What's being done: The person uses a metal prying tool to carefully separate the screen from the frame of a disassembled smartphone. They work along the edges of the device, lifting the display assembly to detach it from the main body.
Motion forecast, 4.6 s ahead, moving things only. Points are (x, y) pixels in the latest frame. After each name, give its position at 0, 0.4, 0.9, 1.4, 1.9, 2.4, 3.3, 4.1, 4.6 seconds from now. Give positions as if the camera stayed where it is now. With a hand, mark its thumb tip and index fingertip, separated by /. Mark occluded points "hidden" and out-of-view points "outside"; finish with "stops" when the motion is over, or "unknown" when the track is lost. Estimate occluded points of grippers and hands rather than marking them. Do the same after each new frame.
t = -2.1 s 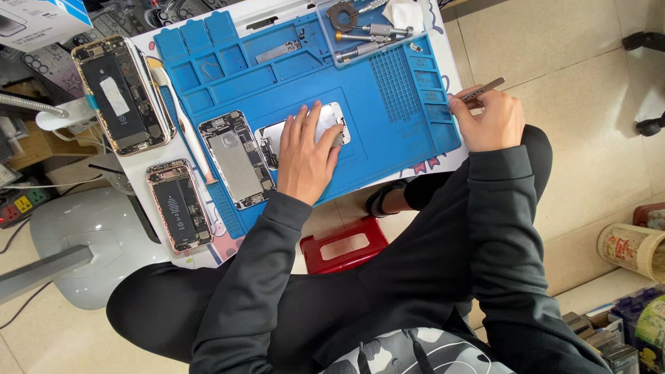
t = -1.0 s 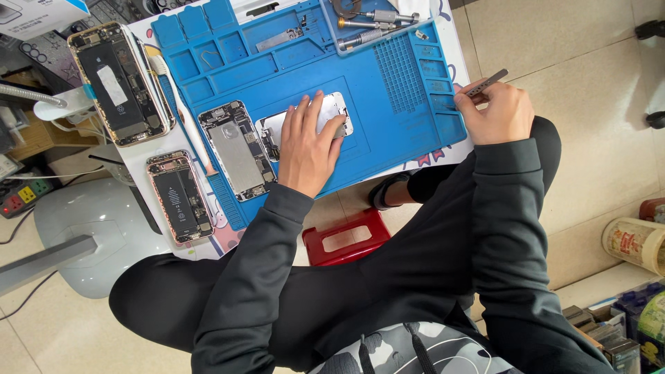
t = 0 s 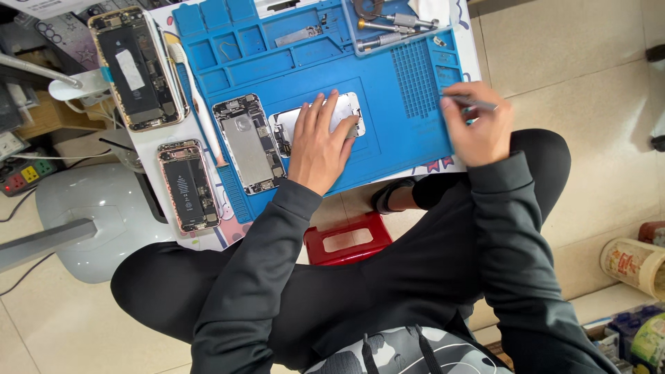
curved metal tweezers: (462, 100) (390, 108) (380, 103) stops
silver precision screwdriver: (409, 21) (409, 21) (411, 23) (421, 56) (383, 101) (373, 105) (367, 109) (361, 108) (359, 108)
right hand: (448, 97)/(445, 93) (401, 97)/(388, 94) (407, 21)/(410, 8) (407, 60)/(409, 55) (371, 105)/(370, 99) (362, 111)/(360, 105) (354, 114)/(354, 105) (356, 106)/(347, 95) (364, 104)/(348, 92)

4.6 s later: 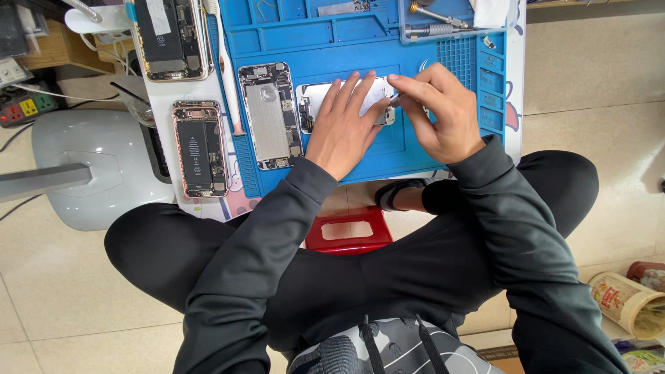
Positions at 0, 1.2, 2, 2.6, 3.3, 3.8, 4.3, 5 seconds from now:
silver precision screwdriver: (400, 98) (396, 100) (400, 95) (422, 75) (421, 73) (477, 30) (470, 2) (458, 11)
right hand: (405, 94)/(393, 78) (404, 102)/(389, 85) (392, 102)/(395, 71) (409, 85)/(432, 38) (407, 81)/(434, 36) (468, 10)/(497, 17) (452, 5)/outside (423, 94)/(422, 84)

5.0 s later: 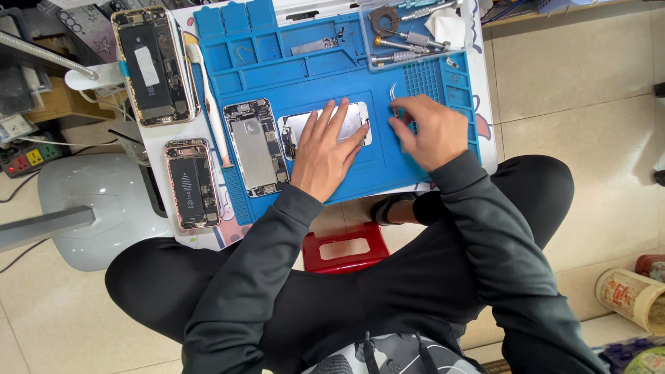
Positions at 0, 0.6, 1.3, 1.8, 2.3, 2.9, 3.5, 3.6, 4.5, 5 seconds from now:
curved metal tweezers: (398, 114) (404, 129) (410, 109) (393, 111) (392, 113) (500, 124) (495, 122) (500, 123) (403, 114) (403, 115)
left hand: (359, 145)/(365, 128) (359, 146)/(356, 126) (358, 146)/(349, 125) (357, 147)/(350, 126) (358, 146)/(351, 125) (367, 152)/(359, 124) (374, 145)/(368, 119) (374, 146)/(367, 119) (369, 145)/(361, 119) (369, 146)/(360, 119)
right hand: (396, 116)/(393, 107) (403, 128)/(401, 131) (407, 97)/(425, 92) (374, 109)/(374, 113) (370, 112)/(370, 114) (468, 112)/(466, 116) (475, 117)/(477, 129) (481, 117)/(480, 125) (377, 114)/(378, 128) (379, 114)/(378, 125)

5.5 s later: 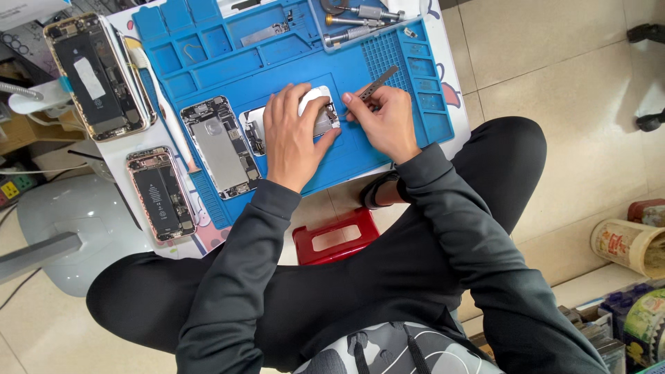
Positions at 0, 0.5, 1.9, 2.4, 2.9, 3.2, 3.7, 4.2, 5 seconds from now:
curved metal tweezers: (371, 89) (382, 87) (462, 71) (365, 107) (377, 105) (375, 116) (371, 122) (369, 122) (371, 113)
white phone screen assembly with metal backplate: (290, 119) (290, 119) (290, 120) (295, 124) (303, 127) (301, 135) (308, 142) stops
small silver metal bracket: (342, 115) (353, 114) (433, 127) stops
left hand: (338, 129)/(326, 102) (337, 129)/(327, 109) (322, 134)/(310, 96) (315, 133)/(318, 90) (334, 140)/(331, 102) (334, 152)/(332, 117) (329, 162)/(328, 125) (336, 160)/(329, 122) (300, 144)/(296, 121)
right hand: (348, 92)/(345, 104) (359, 95)/(359, 104) (437, 80)/(439, 86) (349, 100)/(342, 101) (347, 112)/(360, 97) (342, 127)/(357, 112) (340, 134)/(353, 119) (345, 126)/(350, 114) (345, 118)/(349, 107)

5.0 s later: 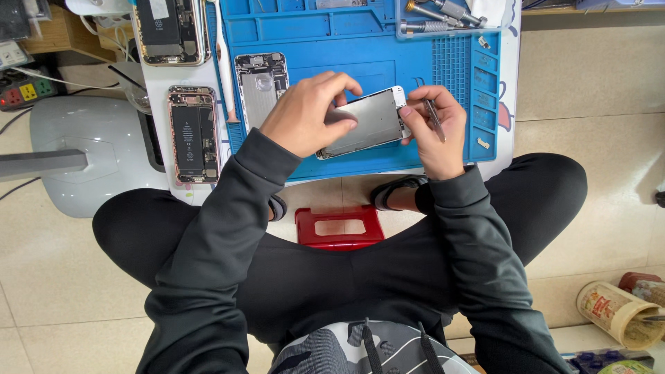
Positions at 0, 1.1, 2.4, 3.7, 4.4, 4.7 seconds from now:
curved metal tweezers: (431, 110) (418, 112) (369, 75) (384, 80) outside outside
white phone screen assembly with metal backplate: (356, 123) (347, 119) (343, 119) (344, 117) outside outside
left hand: (351, 122)/(355, 98) (338, 98)/(346, 96) (345, 146)/(342, 97) (335, 144)/(355, 81) (322, 122)/(305, 80) (313, 130)/(296, 100)
right hand: (402, 108)/(409, 98) (401, 106)/(402, 101) (374, 134)/(364, 98) (369, 138)/(366, 99) outside outside

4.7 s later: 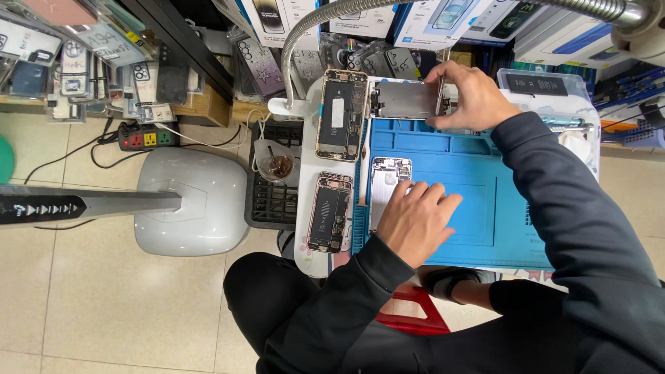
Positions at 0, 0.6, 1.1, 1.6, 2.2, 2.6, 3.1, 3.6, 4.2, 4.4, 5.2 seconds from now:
curved metal tweezers: (441, 85) (552, 104) (654, 209) (621, 205) (614, 202) (610, 202) (611, 197) stops
silver precision screwdriver: (555, 151) (555, 151) (555, 151) (555, 151) (555, 151) (555, 151) (555, 151) (562, 147) (531, 190) (522, 181) (504, 189)
open silver phone body without battery: (390, 194) (390, 194) (390, 194) (403, 201) (435, 208) (462, 228) (458, 225) stops
left hand: (448, 229)/(447, 207) (442, 228)/(440, 190) (411, 214)/(420, 161) (414, 216)/(434, 156) (452, 183)/(466, 165) (470, 200)/(477, 183) (466, 198)/(469, 189) (473, 224)/(475, 207) (480, 240)/(476, 209) (492, 253)/(476, 212) (479, 254)/(482, 213)
right hand: (431, 120)/(429, 82) (493, 104)/(484, 110) (562, 193)/(573, 174) (540, 197)/(543, 180) (546, 188)/(552, 176) (541, 180)/(540, 173) (597, 160)/(597, 155) (561, 149)/(562, 141) (520, 188)/(519, 186) (516, 184)/(521, 183) (495, 189)/(494, 186)

